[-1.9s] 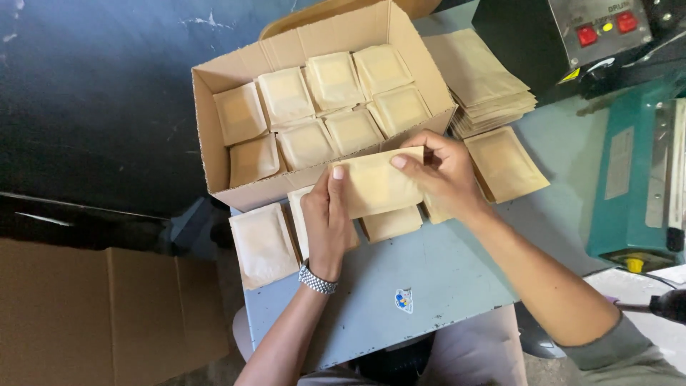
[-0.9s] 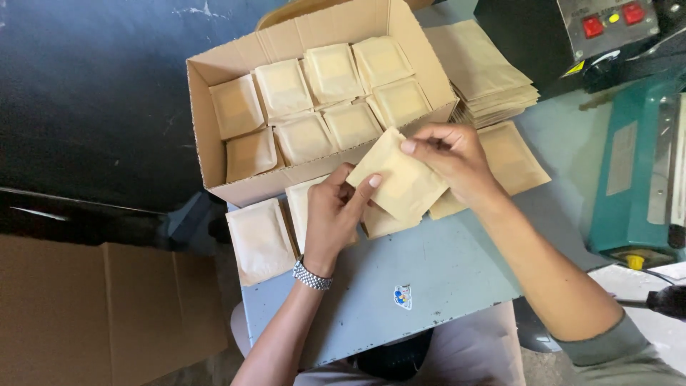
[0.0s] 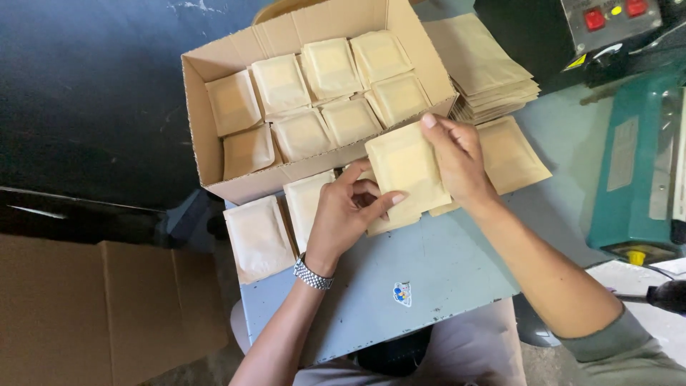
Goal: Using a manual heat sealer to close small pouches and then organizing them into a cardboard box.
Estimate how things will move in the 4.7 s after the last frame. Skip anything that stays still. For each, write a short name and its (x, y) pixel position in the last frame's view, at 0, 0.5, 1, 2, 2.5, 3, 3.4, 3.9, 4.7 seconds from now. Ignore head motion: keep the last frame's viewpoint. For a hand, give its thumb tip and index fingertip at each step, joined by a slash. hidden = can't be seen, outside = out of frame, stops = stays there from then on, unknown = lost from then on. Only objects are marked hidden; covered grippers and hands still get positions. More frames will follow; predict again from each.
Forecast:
tan paper pouch: (408, 172) (410, 152) (416, 153) (406, 151) (463, 125) (457, 169) (448, 167) (444, 169) (443, 170)
left hand: (401, 198)/(388, 169) (396, 194)/(391, 176) (403, 198)/(397, 180) (392, 187)/(390, 174) (387, 194)/(386, 176) (392, 203)/(387, 190) stops
right hand: (429, 116)/(425, 140) (409, 127)/(419, 132) (421, 121)/(426, 123) (404, 156)/(403, 103) (471, 109)/(473, 60) (458, 163)/(456, 123) (450, 164)/(454, 121) (447, 165)/(454, 126) (441, 174)/(437, 153)

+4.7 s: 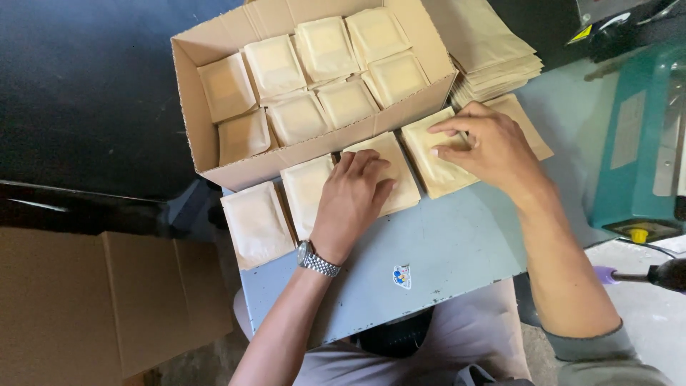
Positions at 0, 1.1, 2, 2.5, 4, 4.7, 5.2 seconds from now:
tan paper pouch: (396, 77) (396, 77) (396, 77) (396, 77) (396, 77) (392, 79) (386, 51)
left hand: (391, 184)/(385, 168) (391, 184)/(386, 167) (393, 184)/(386, 167) (391, 181)/(385, 165) (337, 157)/(340, 146) (334, 159)/(337, 148) (329, 152)/(311, 129)
right hand: (438, 154)/(435, 133) (434, 157)/(434, 134) (436, 156)/(435, 133) (440, 153)/(436, 133) (382, 105)/(406, 81) (408, 62)/(415, 68) (397, 57)/(387, 43)

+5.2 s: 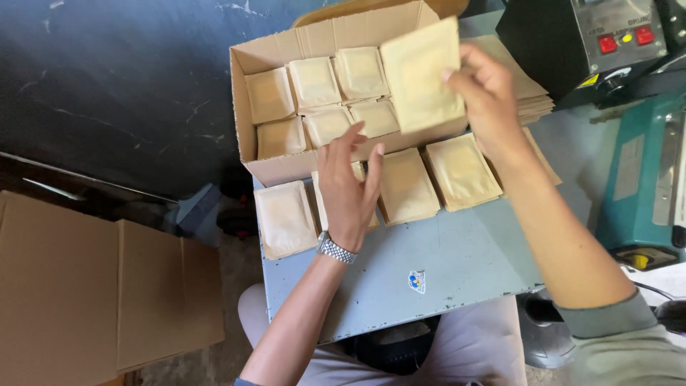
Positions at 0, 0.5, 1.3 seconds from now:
tan paper pouch: (424, 75) (398, 156) (395, 151)
left hand: (378, 147)/(365, 126) (364, 140)/(368, 140) (389, 150)/(372, 146)
right hand: (443, 76)/(435, 64) (412, 146)/(410, 117) (434, 122)/(435, 128)

